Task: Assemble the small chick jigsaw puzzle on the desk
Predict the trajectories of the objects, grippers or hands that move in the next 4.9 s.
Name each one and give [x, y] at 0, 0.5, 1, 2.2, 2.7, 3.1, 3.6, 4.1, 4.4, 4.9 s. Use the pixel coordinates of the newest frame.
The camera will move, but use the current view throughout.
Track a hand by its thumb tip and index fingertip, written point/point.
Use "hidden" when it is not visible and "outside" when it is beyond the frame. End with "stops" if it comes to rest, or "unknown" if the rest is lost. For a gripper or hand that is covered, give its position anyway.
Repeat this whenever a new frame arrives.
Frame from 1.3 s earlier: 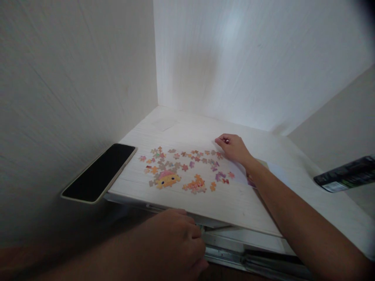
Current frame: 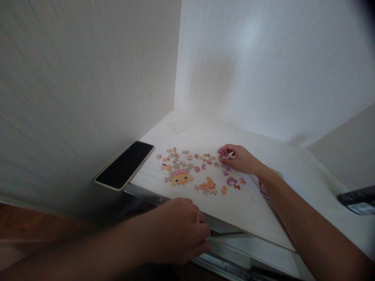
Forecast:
orange-pink puzzle piece: hidden hidden hidden hidden [204, 174] [207, 175] [209, 177] [210, 179] stops
left hand: [208, 249]/[197, 243] [200, 221]/[192, 216] unknown
right hand: [222, 160]/[220, 155] [221, 160]/[219, 158] [221, 160]/[218, 158] [221, 158]/[219, 158] [206, 190]/[203, 179] [207, 186]/[207, 179] [212, 184]/[211, 179] [212, 184]/[211, 179] [212, 183]/[211, 179] [212, 185]/[211, 183]

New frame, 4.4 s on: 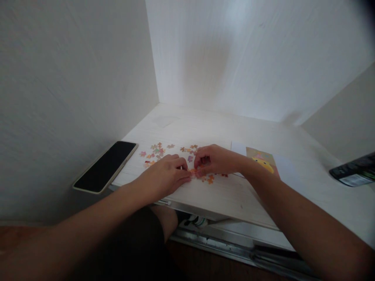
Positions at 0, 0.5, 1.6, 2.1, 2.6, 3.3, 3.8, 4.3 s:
left hand: [192, 179]/[191, 180] [199, 208]/[195, 182] [202, 222]/[199, 185] [204, 219]/[199, 182] [191, 196]/[190, 170] [147, 157]/[154, 160] [145, 158]/[154, 155] [144, 161]/[151, 162]
right hand: [197, 175]/[198, 171] [197, 178]/[197, 175] [207, 141]/[206, 142] [206, 142]/[206, 143] stops

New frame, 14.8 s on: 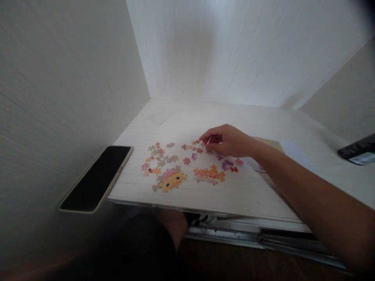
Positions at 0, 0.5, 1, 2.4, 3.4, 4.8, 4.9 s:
assembled chick face puzzle section: [171, 180] [171, 180] [171, 180] [171, 180] [185, 187] [187, 192] [187, 192]
pink puzzle piece: [200, 151] [200, 150] [196, 156] [190, 159] [181, 171] hidden hidden
right hand: [207, 148]/[200, 144] [202, 148]/[198, 147] [200, 162]/[196, 159] [191, 164]/[188, 160] [186, 168]/[180, 172] [219, 132]/[211, 131] [217, 136]/[209, 133]

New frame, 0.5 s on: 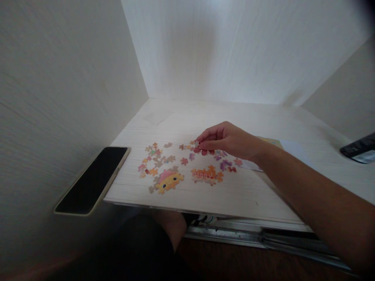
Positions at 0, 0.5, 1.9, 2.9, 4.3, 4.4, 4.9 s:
assembled chick face puzzle section: [168, 181] [168, 181] [168, 181] [182, 188] [183, 193] stops
pink puzzle piece: [197, 150] [192, 157] [187, 160] [178, 171] hidden hidden hidden
right hand: [199, 148]/[195, 147] [196, 162]/[193, 160] [187, 164]/[185, 161] [183, 169]/[177, 173] [218, 131]/[209, 130] [215, 135]/[207, 133] [212, 140]/[203, 140]

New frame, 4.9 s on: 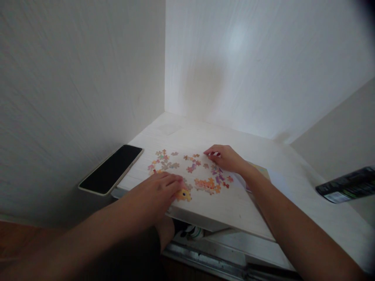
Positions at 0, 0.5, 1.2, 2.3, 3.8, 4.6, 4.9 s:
pink and tan puzzle piece: [209, 157] [210, 158] [183, 173] [183, 175] [182, 179] [182, 179] hidden
pale pink puzzle piece: hidden hidden hidden hidden [194, 160] [188, 175] [186, 184]
left hand: [176, 195]/[186, 190] [171, 206]/[187, 193] [176, 215]/[189, 191] [172, 220]/[187, 191] [166, 174]/[170, 169] [173, 189]/[175, 192] [180, 201]/[186, 200]
right hand: [212, 157]/[204, 156] [212, 159]/[206, 157] [185, 175]/[183, 170] [186, 174]/[183, 172] [197, 160]/[192, 159] [189, 178]/[192, 178] [185, 189]/[190, 186]

